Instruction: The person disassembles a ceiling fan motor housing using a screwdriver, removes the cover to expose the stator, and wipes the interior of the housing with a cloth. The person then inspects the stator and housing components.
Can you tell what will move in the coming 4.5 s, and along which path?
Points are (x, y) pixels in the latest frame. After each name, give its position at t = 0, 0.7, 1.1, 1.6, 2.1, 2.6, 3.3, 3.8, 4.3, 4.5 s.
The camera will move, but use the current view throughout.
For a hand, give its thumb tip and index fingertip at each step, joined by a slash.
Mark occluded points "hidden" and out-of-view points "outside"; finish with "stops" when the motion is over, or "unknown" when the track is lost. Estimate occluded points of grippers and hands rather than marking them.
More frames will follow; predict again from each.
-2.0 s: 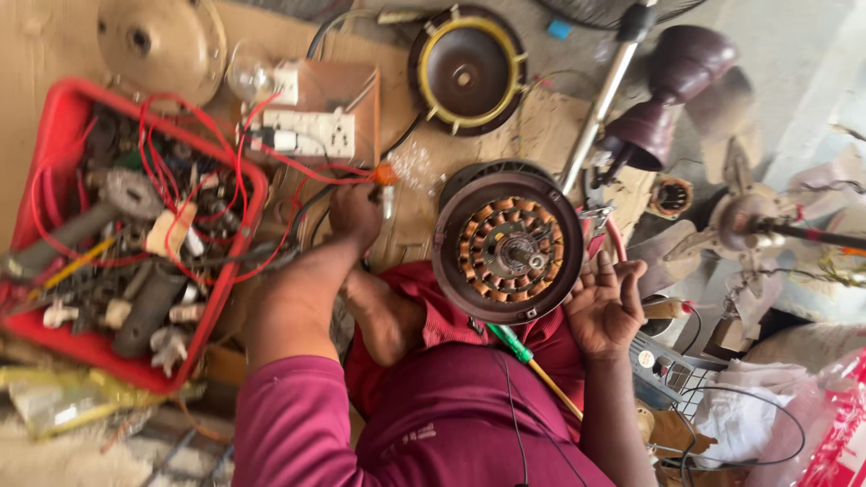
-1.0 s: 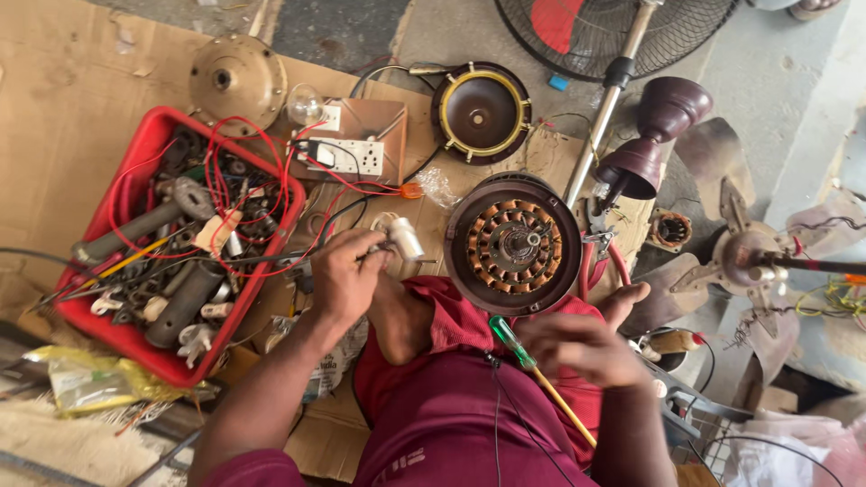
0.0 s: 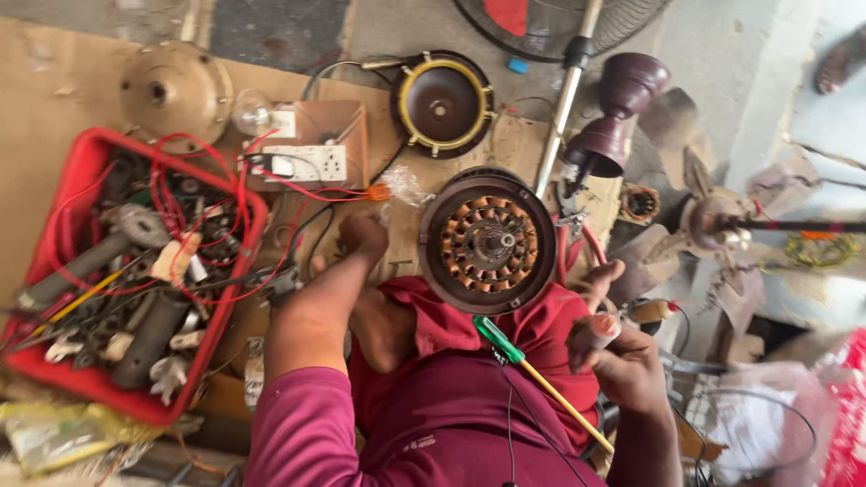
white cylindrical capacitor: (604, 326) (492, 329) (519, 335) (490, 324) hidden hidden (351, 211) (346, 217) (344, 209) (341, 207)
left hand: (379, 208)/(380, 202) (445, 331)/(456, 324) (190, 254)/(219, 252) (458, 310)/(468, 290) (470, 318)/(479, 305) (444, 310)/(450, 300) (333, 170)/(337, 165) (325, 179)/(323, 179) (322, 169)/(322, 167) (315, 168)/(315, 169)
right hand: (590, 358)/(580, 334) (489, 351)/(476, 316) (512, 356)/(500, 328) (482, 352)/(477, 303) (491, 305)/(486, 300) (475, 319)/(470, 307) (595, 277)/(561, 264) (597, 268)/(551, 253) stops

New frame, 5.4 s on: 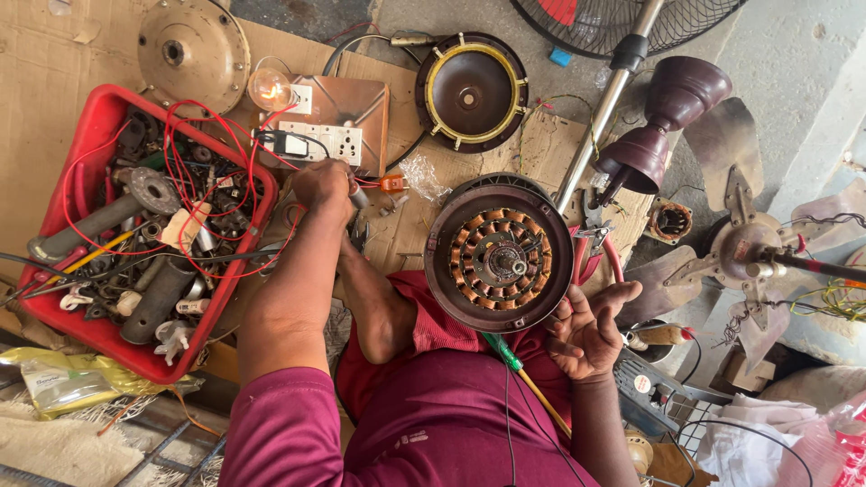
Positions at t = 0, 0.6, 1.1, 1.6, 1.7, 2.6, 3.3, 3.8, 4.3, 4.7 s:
white cylindrical capacitor: (359, 198) (361, 197) (361, 197) (364, 198) (363, 197) hidden hidden (402, 145) stops
left hand: (349, 153)/(347, 150) (349, 148)/(344, 150) (348, 149)/(343, 151) (344, 153)/(348, 152) (347, 150)/(346, 148) (348, 235)/(357, 232) (388, 195)/(395, 189) (399, 190)/(401, 190) (405, 242)/(409, 226) (406, 237)/(408, 218)
right hand: (616, 293)/(564, 268) (617, 294)/(564, 269) (619, 292)/(564, 266) (624, 292)/(570, 263) (622, 293)/(567, 264) (625, 298)/(581, 280) (620, 299)/(574, 276) (618, 300)/(569, 271) (680, 405)/(678, 389) (598, 446)/(640, 483)

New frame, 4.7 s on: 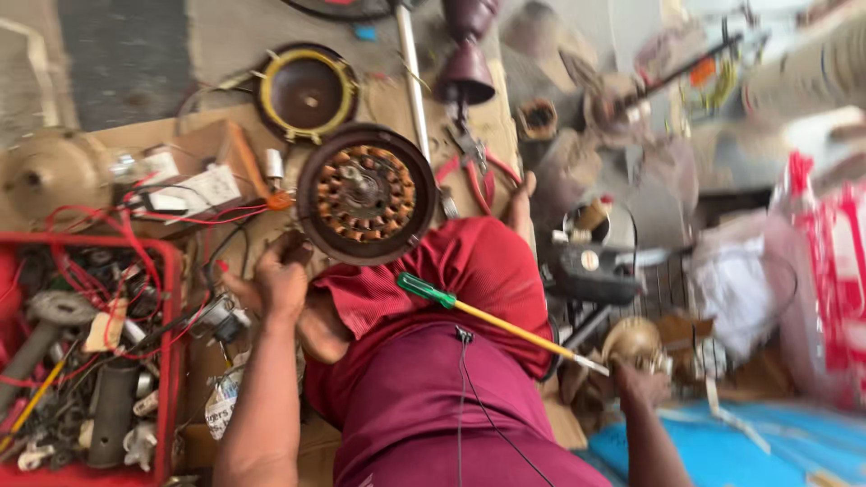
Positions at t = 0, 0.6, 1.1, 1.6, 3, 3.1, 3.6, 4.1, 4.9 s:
brown cloth rag: hidden hidden (743, 285) (488, 225) (631, 338) stops
left hand: (309, 237)/(304, 221) (301, 226)/(291, 209) (261, 289)/(265, 242) (460, 242)/(479, 230) (404, 244)/(314, 167) (399, 241)/(322, 168) (376, 235)/(323, 172) stops
right hand: (594, 343)/(651, 357) (574, 367)/(582, 355) (721, 266)/(748, 231) (470, 252)/(465, 234) (398, 232)/(449, 136) (388, 234)/(438, 142) (381, 240)/(429, 155) (385, 243)/(421, 163) (388, 242)/(426, 166)

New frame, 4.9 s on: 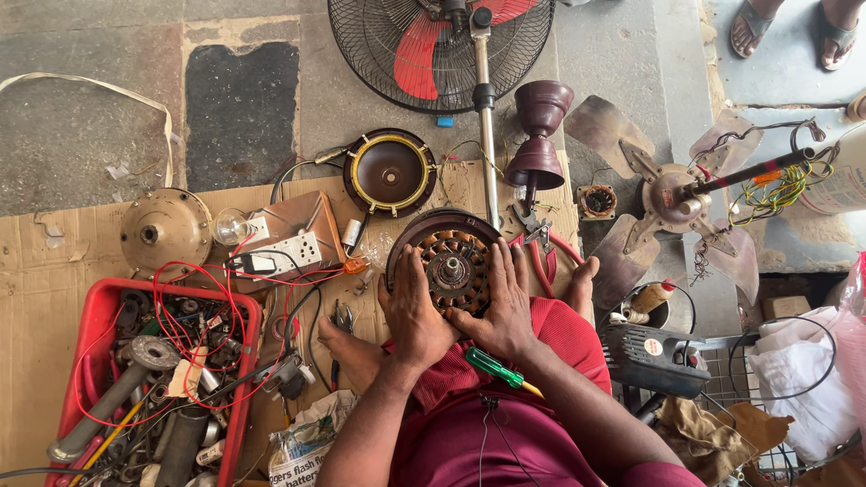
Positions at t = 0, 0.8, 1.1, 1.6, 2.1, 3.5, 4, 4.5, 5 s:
left hand: (447, 304)/(411, 250) (453, 302)/(412, 247) (453, 301)/(408, 247) (453, 300)/(409, 247) (454, 301)/(411, 247) (484, 312)/(415, 244) (481, 315)/(416, 248) (477, 313)/(416, 247) (485, 318)/(417, 246)
right hand: (456, 314)/(497, 245) (457, 310)/(504, 240) (458, 310)/(504, 240) (458, 311)/(497, 242) (458, 310)/(495, 243) (468, 336)/(539, 223) (452, 342)/(500, 243) stops

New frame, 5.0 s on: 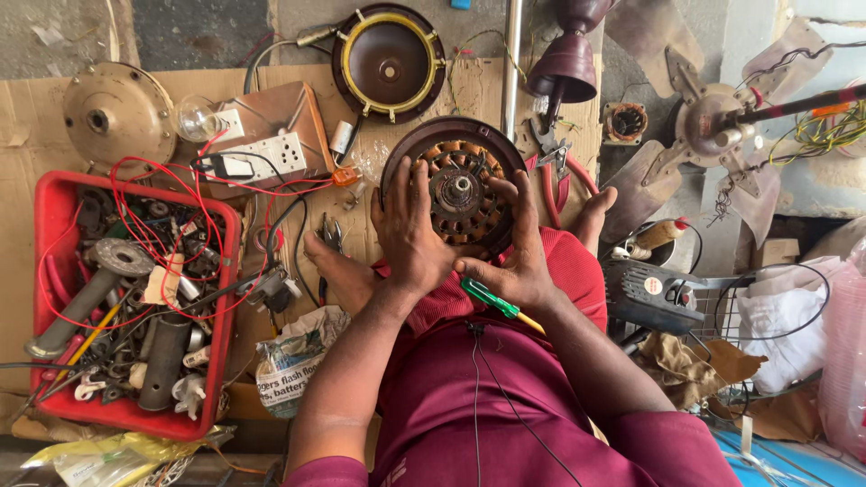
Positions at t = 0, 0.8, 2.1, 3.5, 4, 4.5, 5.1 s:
left hand: (487, 247)/(418, 162) (483, 239)/(416, 163) (470, 237)/(415, 162) (464, 225)/(414, 163) (466, 224)/(415, 164) (478, 231)/(416, 163) (453, 240)/(414, 161)
right hand: (457, 272)/(521, 172) (447, 274)/(510, 174) (461, 265)/(516, 170) (448, 262)/(504, 171) (440, 262)/(488, 175) (443, 262)/(492, 172) (459, 258)/(516, 170)

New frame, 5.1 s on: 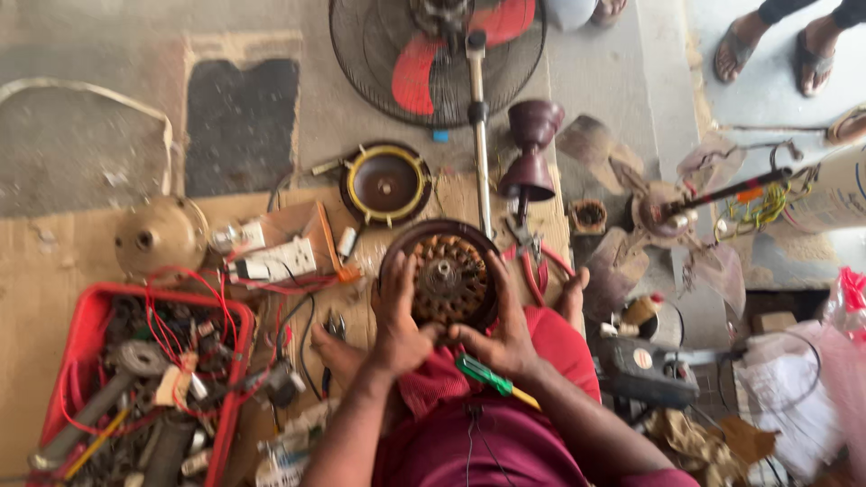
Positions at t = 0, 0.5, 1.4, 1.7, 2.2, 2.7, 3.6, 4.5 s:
left hand: (446, 322)/(407, 254) (464, 335)/(401, 252) (407, 314)/(389, 245) (407, 313)/(390, 245) (406, 313)/(390, 246) (393, 297)/(380, 245) (403, 275)/(409, 279) (413, 323)/(404, 305)
right hand: (450, 334)/(493, 255) (454, 328)/(492, 255) (466, 329)/(498, 256) (469, 324)/(504, 254) (470, 316)/(497, 255) (502, 292)/(516, 253) (519, 268)/(511, 254) (527, 284)/(531, 266)

